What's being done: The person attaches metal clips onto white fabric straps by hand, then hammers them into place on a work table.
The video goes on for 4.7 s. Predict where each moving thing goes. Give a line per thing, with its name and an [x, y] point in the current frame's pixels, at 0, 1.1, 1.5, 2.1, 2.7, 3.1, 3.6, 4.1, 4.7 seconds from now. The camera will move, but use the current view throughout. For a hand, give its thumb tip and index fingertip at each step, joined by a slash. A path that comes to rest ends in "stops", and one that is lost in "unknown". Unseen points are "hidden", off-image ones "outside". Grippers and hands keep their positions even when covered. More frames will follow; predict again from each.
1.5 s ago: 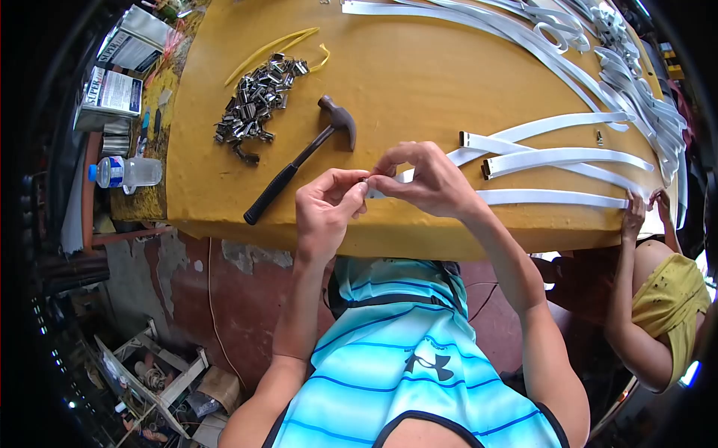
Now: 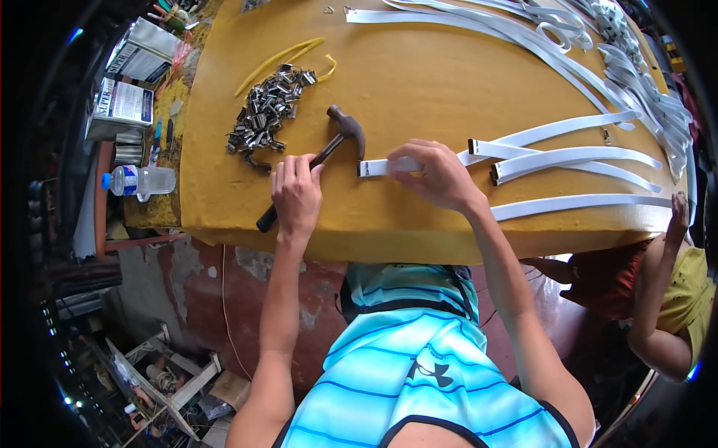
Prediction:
white fabric strap: [505, 142] [505, 142] [497, 135] [539, 130] [572, 131] stops
white fabric strap: hidden hidden hidden [537, 19] [537, 19] [516, 21] [546, 46] [539, 66] [536, 69]
small metal clip: [362, 169] [359, 175] [310, 187] [395, 166] [475, 152] stops
left hand: [318, 165]/[313, 152] [308, 181]/[309, 152] [340, 180]/[339, 164] [340, 187]/[343, 175] [484, 127]/[482, 116] [418, 3]/[417, 0] [424, 49]/[421, 43] [393, 134]/[397, 115] [377, 179]/[374, 165]
right hand: [398, 174]/[394, 162] [398, 179]/[391, 164] [362, 193]/[354, 168] [677, 139]/[671, 106] [571, 168]/[578, 158] [573, 165]/[574, 163] [573, 167]/[575, 164] [522, 152]/[522, 142] [418, 141]/[398, 140]

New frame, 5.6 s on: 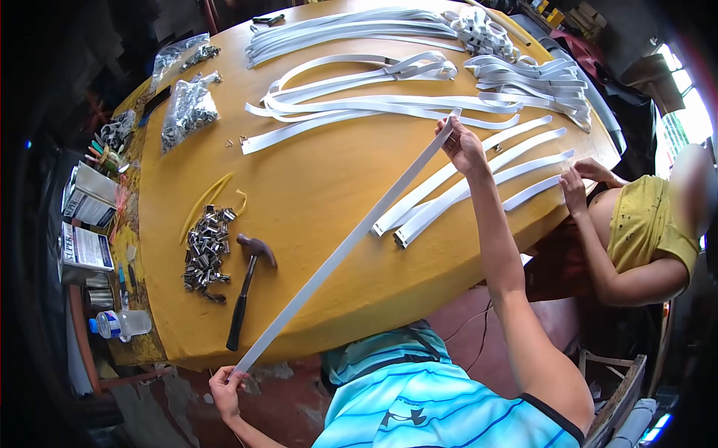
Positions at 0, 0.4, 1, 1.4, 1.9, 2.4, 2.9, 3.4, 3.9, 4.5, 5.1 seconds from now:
white fabric strap: [357, 235] [389, 194] [387, 197] [353, 213] [351, 215] [352, 211] [357, 205] [344, 217] [341, 226] [346, 224] [347, 224]
small metal clip: hidden hidden hidden hidden hidden [231, 214] [314, 261] [315, 273] [303, 285] stops
left hand: [239, 370]/[239, 369] [282, 306]/[285, 297] [309, 276]/[309, 266] [308, 272]/[305, 262] [226, 234]/[224, 230] [232, 222]/[223, 210] [312, 268]/[308, 251] [311, 273]/[308, 262] [295, 287]/[295, 276] [300, 286]/[301, 276] [303, 286]/[303, 276]
right hand: [455, 116]/[444, 119] [492, 79]/[490, 87] [425, 173]/[432, 151] [323, 274]/[310, 261] [316, 260]/[312, 256] [323, 239]/[321, 239] [315, 258]/[316, 254] [316, 267]/[319, 263] [314, 274]/[317, 263] [315, 285]/[323, 274] [314, 284]/[319, 277]

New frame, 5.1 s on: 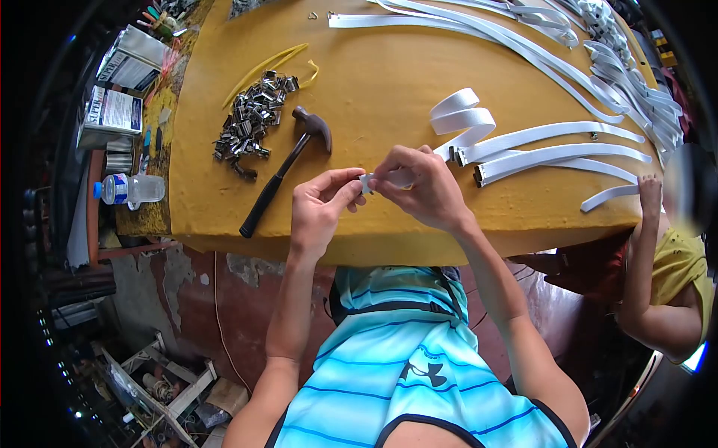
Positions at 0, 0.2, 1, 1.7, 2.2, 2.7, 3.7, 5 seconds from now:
white fabric strap: [473, 119] [473, 118] [468, 119] [468, 120] [458, 125] [463, 123] [461, 124] [458, 112]
small metal clip: [365, 184] [363, 181] [359, 192] [358, 191] [359, 193] [360, 191] [359, 181] [359, 164]
left hand: [359, 183]/[363, 172] [360, 186]/[364, 174] [358, 192]/[361, 184] [359, 192]/[361, 183] [358, 191]/[361, 184] [358, 192]/[362, 184] [362, 192]/[361, 170] [285, 174]/[279, 165]
right hand: [375, 186]/[384, 179] [373, 186]/[385, 180] [371, 185]/[376, 181] [371, 206]/[367, 185] [370, 205]/[369, 193] [367, 177]/[371, 181] [363, 177]/[369, 173] [377, 167]/[375, 154]

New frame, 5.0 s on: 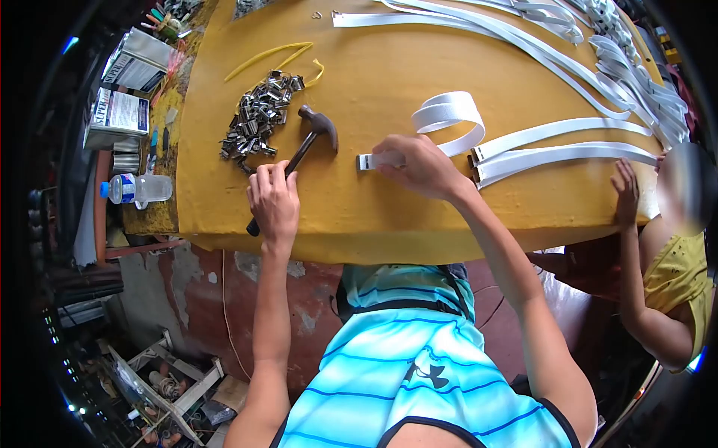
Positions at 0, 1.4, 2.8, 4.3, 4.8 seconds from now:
claw hammer with black handle: [292, 164] [332, 194] [314, 187] [323, 191] [324, 193]
white fabric strap: [463, 110] [466, 114] [665, 169] [599, 177] [603, 120]
small metal clip: [365, 162] [364, 163] hidden [540, 150] [552, 145]
left hand: [291, 173]/[285, 164] [326, 207]/[333, 174] [309, 195]/[311, 168] [319, 203]/[322, 174] [320, 203]/[323, 174]

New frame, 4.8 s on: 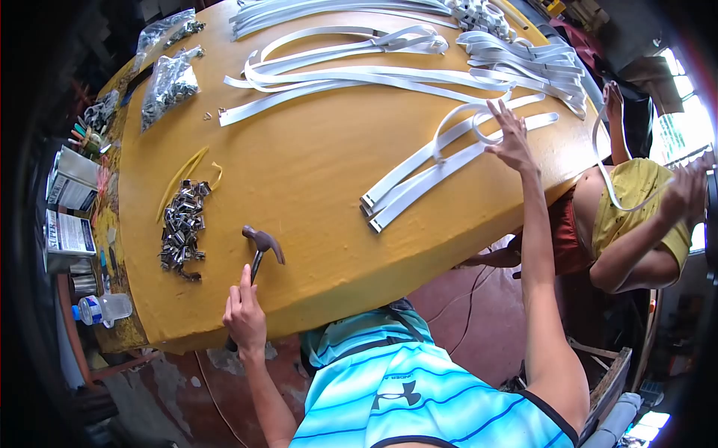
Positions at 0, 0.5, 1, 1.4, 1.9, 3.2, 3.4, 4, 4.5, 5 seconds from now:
claw hammer with black handle: [251, 280] [250, 254] [240, 240] [240, 241] stops
white fabric strap: [404, 82] [404, 82] [362, 83] [398, 80] [417, 122] [410, 139] [395, 153] [384, 160] [380, 165] [377, 168]
small metal clip: [439, 160] [450, 157] [461, 154] stops
small metal clip: hidden hidden hidden hidden hidden [246, 222] [274, 239] [281, 252] [276, 264] [281, 264]
left hand: [252, 288]/[245, 264] [250, 264]/[242, 251] [241, 244]/[233, 238] [234, 249]/[229, 242] [272, 195]/[262, 180] [250, 233]/[238, 214] [278, 246]/[270, 225] [280, 256]/[276, 242] [270, 267]/[268, 253] [278, 267]/[276, 254]
right hand: [486, 145]/[490, 103] [391, 106]/[389, 101] [326, 85]/[333, 75] [368, 93]/[375, 79] [379, 151]/[377, 135] [304, 209]/[294, 212] [292, 227]/[282, 228] [285, 250]/[286, 245] [292, 242]/[293, 233] [292, 258]/[294, 250]

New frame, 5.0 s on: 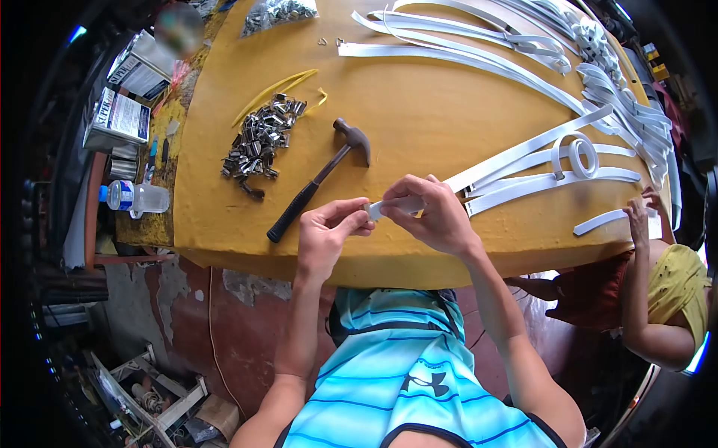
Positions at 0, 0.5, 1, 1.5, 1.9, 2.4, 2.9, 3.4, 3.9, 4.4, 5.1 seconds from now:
left hand: [364, 213]/[366, 200] [365, 214]/[368, 201] [365, 214]/[366, 202] [365, 217]/[368, 207] [364, 220]/[365, 212] [366, 217]/[368, 207] [367, 216]/[369, 208] [371, 213]/[374, 207] [371, 217]/[374, 208] [372, 224]/[375, 211] [367, 216]/[366, 198]
right hand: [389, 210]/[393, 202] [387, 211]/[393, 202] [384, 215]/[387, 204] [381, 218]/[385, 209] [378, 225]/[380, 219] [381, 227]/[379, 214] [378, 230]/[376, 214] [384, 224]/[379, 218] [382, 211]/[384, 212] [380, 219]/[382, 216] [370, 208]/[376, 201]

